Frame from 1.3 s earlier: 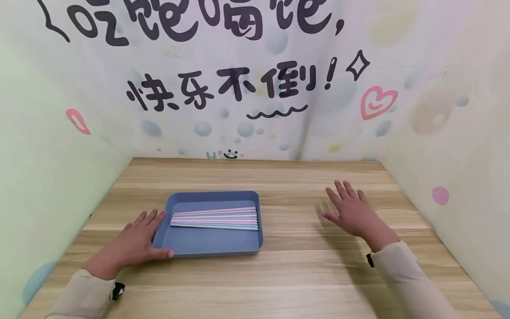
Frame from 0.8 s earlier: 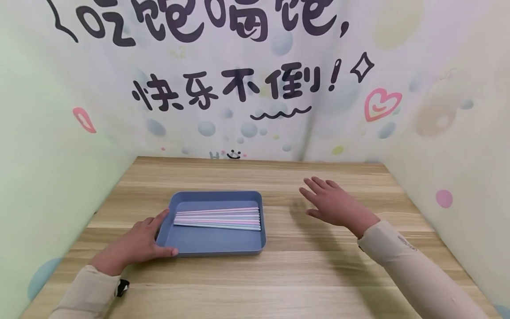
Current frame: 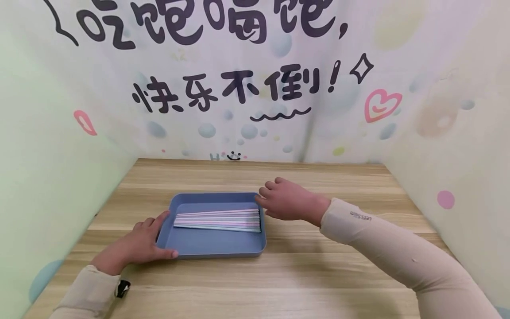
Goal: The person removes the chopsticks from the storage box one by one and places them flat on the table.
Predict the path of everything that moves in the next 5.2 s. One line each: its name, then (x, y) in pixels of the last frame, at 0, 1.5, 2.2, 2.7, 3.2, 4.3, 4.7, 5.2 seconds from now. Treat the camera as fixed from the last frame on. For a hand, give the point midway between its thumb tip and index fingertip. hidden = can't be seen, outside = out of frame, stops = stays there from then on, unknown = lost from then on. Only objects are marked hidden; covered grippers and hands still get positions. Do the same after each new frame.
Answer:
right hand: (262, 205) (208, 211) (210, 211) stops

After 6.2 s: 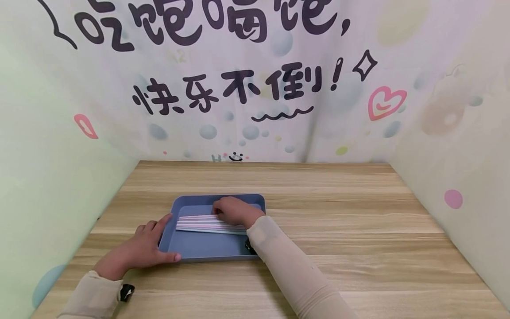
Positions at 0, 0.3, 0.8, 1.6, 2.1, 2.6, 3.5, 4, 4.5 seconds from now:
pink chopstick: (214, 215) (214, 215) (214, 214) (215, 208) (218, 202) (231, 202) (279, 215) (298, 227) (305, 236)
right hand: (215, 216) (215, 216) (214, 216) (212, 207) (216, 202) (230, 203) (276, 215) (296, 227) (303, 235)

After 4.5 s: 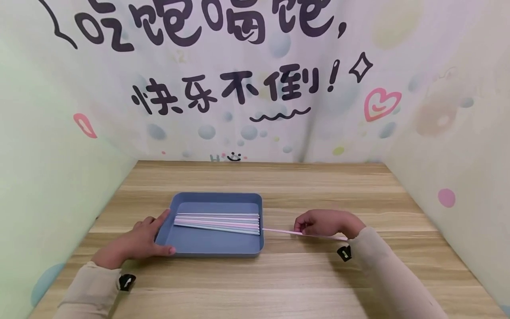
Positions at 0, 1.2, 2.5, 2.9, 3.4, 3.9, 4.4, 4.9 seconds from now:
pink chopstick: (302, 234) (305, 244) (310, 245) stops
right hand: (300, 234) (305, 242) (305, 240) (299, 230) (280, 218) (252, 211) (228, 205) (221, 206)

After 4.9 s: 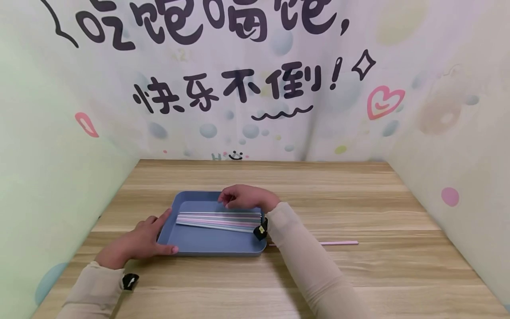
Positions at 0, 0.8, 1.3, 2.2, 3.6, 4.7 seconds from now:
pale blue chopstick: (219, 213) (219, 213) (218, 213) (218, 213) (221, 208) (240, 206)
right hand: (222, 205) (220, 215) (221, 215) (221, 215) (221, 208) (242, 207)

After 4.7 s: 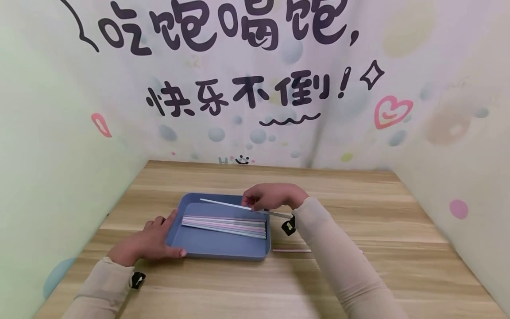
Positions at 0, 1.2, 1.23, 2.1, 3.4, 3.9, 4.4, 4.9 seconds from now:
pale blue chopstick: (247, 208) (299, 224) (301, 225) (315, 234) (322, 247) (322, 243) stops
right hand: (249, 210) (300, 225) (302, 226) (321, 236) (324, 245) (323, 241) (312, 231) (265, 214)

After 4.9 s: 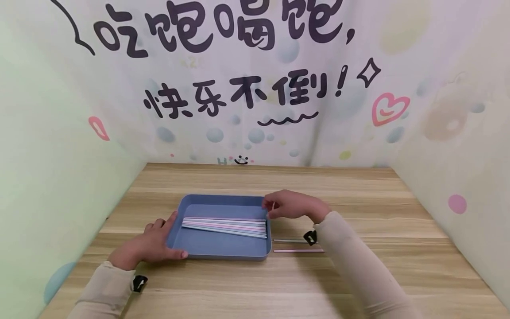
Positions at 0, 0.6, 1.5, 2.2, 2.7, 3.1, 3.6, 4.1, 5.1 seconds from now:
lavender chopstick: (224, 218) (224, 218) (224, 218) (225, 217) (227, 215) (226, 213) (224, 205) (240, 200) (306, 209)
right hand: (265, 214) (232, 208) (224, 215) (226, 216) (227, 216) (226, 213) (226, 206) (242, 200) (305, 209)

